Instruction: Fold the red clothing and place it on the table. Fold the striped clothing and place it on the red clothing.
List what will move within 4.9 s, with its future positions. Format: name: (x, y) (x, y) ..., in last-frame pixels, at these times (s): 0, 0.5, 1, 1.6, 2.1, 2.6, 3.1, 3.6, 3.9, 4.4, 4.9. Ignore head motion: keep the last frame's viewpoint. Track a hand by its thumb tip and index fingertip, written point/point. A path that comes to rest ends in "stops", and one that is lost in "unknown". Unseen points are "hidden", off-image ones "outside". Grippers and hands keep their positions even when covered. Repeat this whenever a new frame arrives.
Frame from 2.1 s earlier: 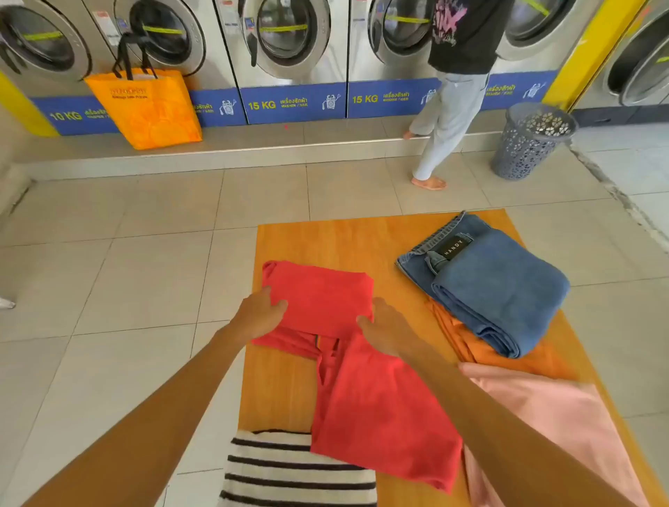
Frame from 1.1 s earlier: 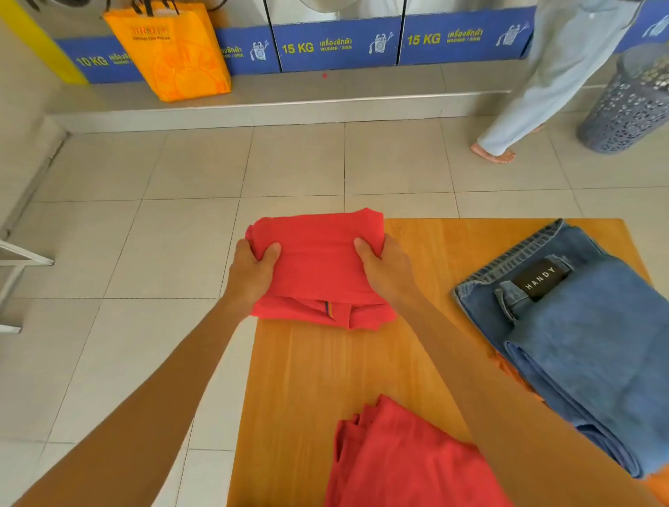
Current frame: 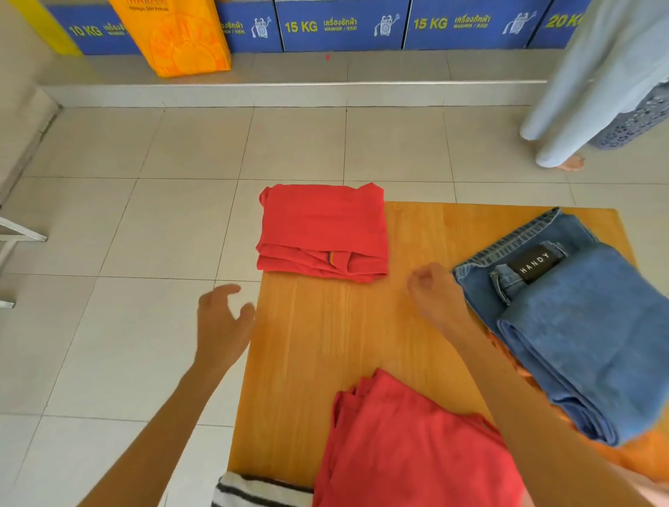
folded red garment: (413, 450) (407, 448) (416, 449) (317, 324) (320, 313) stops
black and white striped garment: (261, 494) (261, 494) (261, 494) (261, 494) (261, 494) (261, 494) outside outside (306, 446) (310, 432) (305, 441)
left hand: (250, 303)/(239, 285) (368, 426)/(352, 422) (379, 452)/(363, 436) (253, 315)/(257, 326) (266, 306)/(257, 309) (251, 420)/(231, 395) outside (250, 499)/(243, 488) (257, 416)/(254, 410) (263, 398)/(249, 391) (252, 462)/(233, 442)
right hand: (412, 277)/(415, 274) (482, 461)/(489, 450) (466, 490)/(513, 498) (363, 314)/(377, 311) (364, 304)/(380, 302) (400, 456)/(397, 461) outside outside/(360, 501) (358, 418)/(366, 409) (363, 413)/(370, 402) (371, 449)/(375, 444)

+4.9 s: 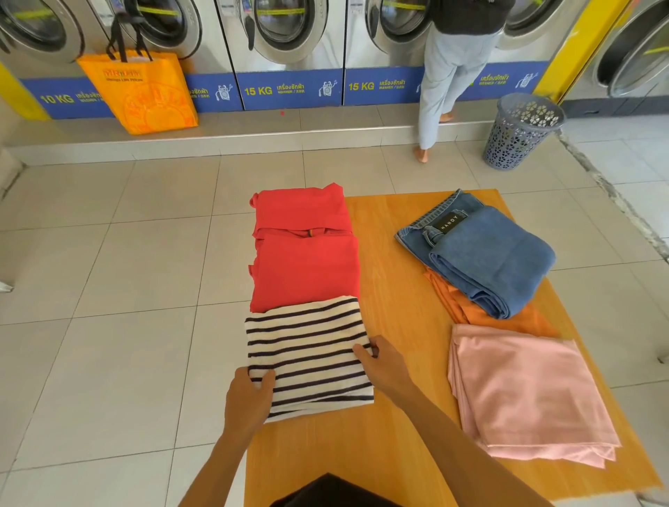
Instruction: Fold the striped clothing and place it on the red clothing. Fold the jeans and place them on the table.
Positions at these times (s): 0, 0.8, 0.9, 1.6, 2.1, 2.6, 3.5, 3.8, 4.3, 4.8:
folded blue jeans: (480, 252) (480, 252) (480, 252) (480, 252) (480, 252) (479, 250) (479, 254) (445, 227) (396, 220) (397, 221)
left hand: (273, 370)/(254, 367) (353, 368)/(356, 351) (376, 367)/(383, 357) (464, 339)/(454, 334) (470, 294)/(453, 296) (477, 258)/(457, 270) (444, 245)/(434, 249) (403, 220)/(393, 218) (367, 233)/(341, 223) (463, 319)/(430, 307)
right hand: (358, 343)/(360, 346) (425, 370)/(417, 377) (443, 368)/(433, 374) (527, 327)/(520, 331) (535, 289)/(532, 298) (521, 236)/(530, 237) (515, 241)/(509, 255) (482, 209)/(474, 213) (433, 222)/(433, 218) (509, 278)/(505, 267)

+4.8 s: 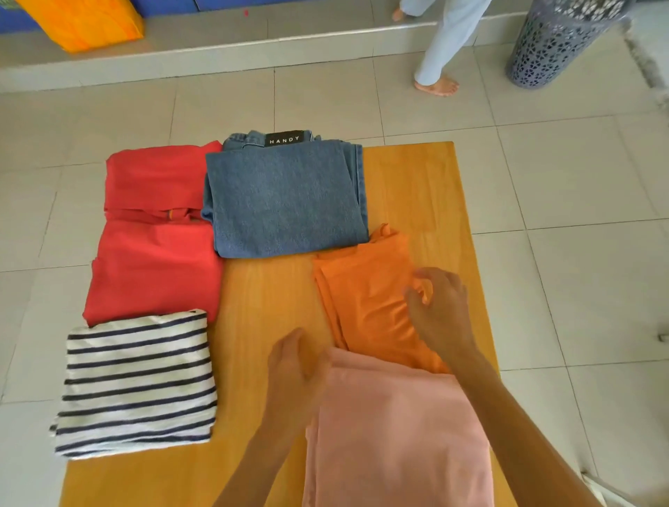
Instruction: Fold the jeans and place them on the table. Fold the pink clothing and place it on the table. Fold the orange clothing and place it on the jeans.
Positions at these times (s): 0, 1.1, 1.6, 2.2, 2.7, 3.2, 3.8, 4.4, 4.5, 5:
folded pink garment: (397, 434) (344, 456) (139, 499) outside outside stops
folded orange garment: (374, 298) (374, 298) (374, 298) (374, 298) (374, 298) (374, 298) (392, 318) (374, 343) (368, 363) (353, 399)
left hand: (327, 351)/(299, 325) (289, 436)/(290, 420) (53, 495)/(71, 486) (60, 498)/outside (120, 502)/(112, 478) (277, 442)/(284, 415) (366, 291)/(347, 255) (334, 355)/(325, 347) (319, 383)/(315, 388) (307, 396)/(286, 387)
right hand: (411, 293)/(413, 274) (387, 446)/(398, 443) (170, 477)/(189, 450) outside/(194, 494) outside/(204, 505) (305, 464)/(303, 463) (414, 402)/(406, 406) (422, 356)/(425, 363) (416, 360)/(420, 355) (387, 409)/(385, 405)

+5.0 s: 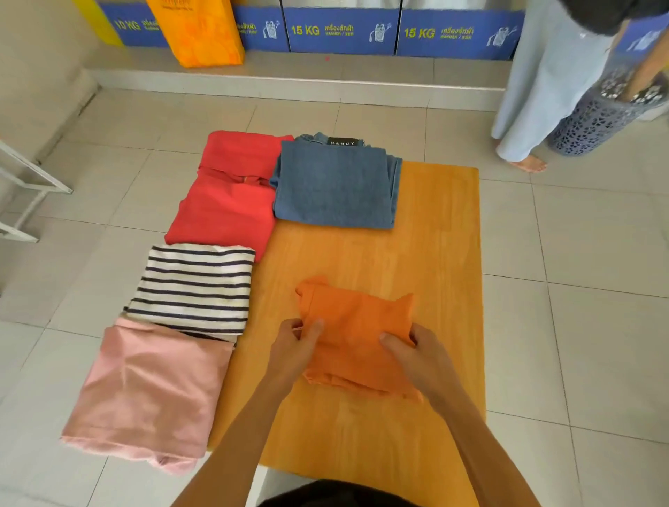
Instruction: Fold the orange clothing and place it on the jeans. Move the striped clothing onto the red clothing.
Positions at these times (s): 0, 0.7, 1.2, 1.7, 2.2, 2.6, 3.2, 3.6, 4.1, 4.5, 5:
folded orange garment: (355, 338) (303, 288) (314, 254) (326, 261) (321, 260) stops
left hand: (321, 319)/(304, 319) (267, 277)/(294, 289) (274, 230)/(272, 236) (283, 241)/(281, 248) (239, 267)/(247, 264) (211, 294)/(220, 291) (164, 302)/(174, 297) (128, 277)/(139, 273) (124, 249)/(134, 248) (151, 221)/(161, 218) (200, 207)/(181, 214)
right hand: (382, 331)/(382, 329) (291, 255)/(292, 244) (354, 250)/(354, 252) (371, 264)/(375, 265) (351, 294)/(362, 289) (278, 298)/(278, 290) (215, 307)/(209, 306) (187, 273)/(190, 262) (204, 256)/(212, 247) (220, 229)/(235, 225) (239, 211)/(273, 223)

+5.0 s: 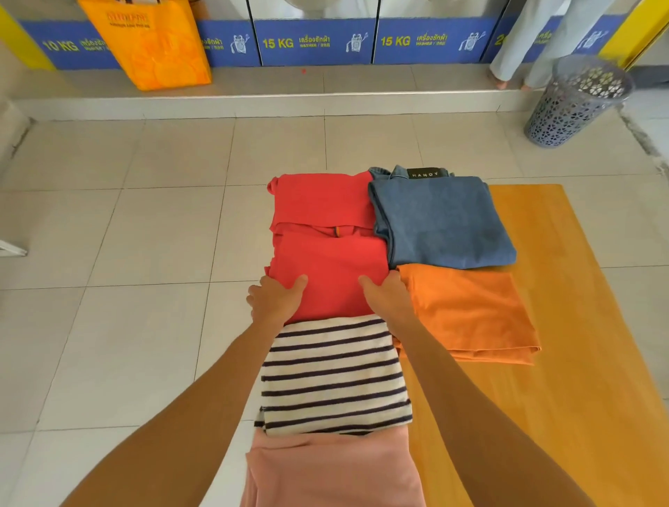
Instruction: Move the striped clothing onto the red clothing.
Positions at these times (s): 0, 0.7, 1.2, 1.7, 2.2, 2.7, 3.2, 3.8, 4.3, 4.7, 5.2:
folded red garment: (329, 275) (328, 190) (325, 200) (314, 231) stops
black and white striped garment: (334, 376) (334, 376) (334, 376) (334, 376) (334, 376) (332, 363) (328, 173) (328, 185) (322, 190) (323, 186) (328, 188)
left hand: (304, 275)/(269, 284) (290, 178)/(286, 182) (285, 192)/(283, 201) (274, 264)/(265, 255) (300, 393)/(265, 365) (305, 360)/(292, 346) (290, 165)/(286, 151) (295, 176)/(297, 162) (292, 188)/(289, 176) (278, 199)/(279, 181) (294, 192)/(279, 183)
right hand: (361, 274)/(385, 277) (370, 167)/(375, 160) (359, 193)/(378, 180) (374, 270)/(377, 253) (360, 377)/(376, 344) (373, 343)/(370, 325) (387, 156)/(386, 133) (369, 166)/(364, 157) (359, 175)/(354, 167) (369, 176)/(365, 163) (366, 186)/(387, 190)

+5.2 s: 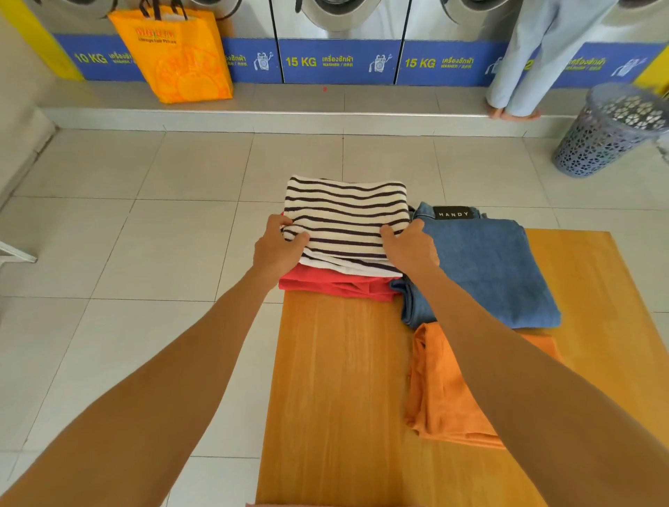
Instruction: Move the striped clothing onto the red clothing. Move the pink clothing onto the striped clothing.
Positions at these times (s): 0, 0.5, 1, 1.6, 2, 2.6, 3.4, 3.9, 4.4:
left hand: (307, 231)/(291, 220) (295, 231)/(281, 220) (273, 222)/(270, 212) (288, 344)/(290, 330) outside outside outside outside outside
right hand: (387, 227)/(410, 231) (382, 224)/(400, 229) (392, 214)/(399, 217) (396, 346)/(394, 339) outside outside outside outside outside/(433, 495)

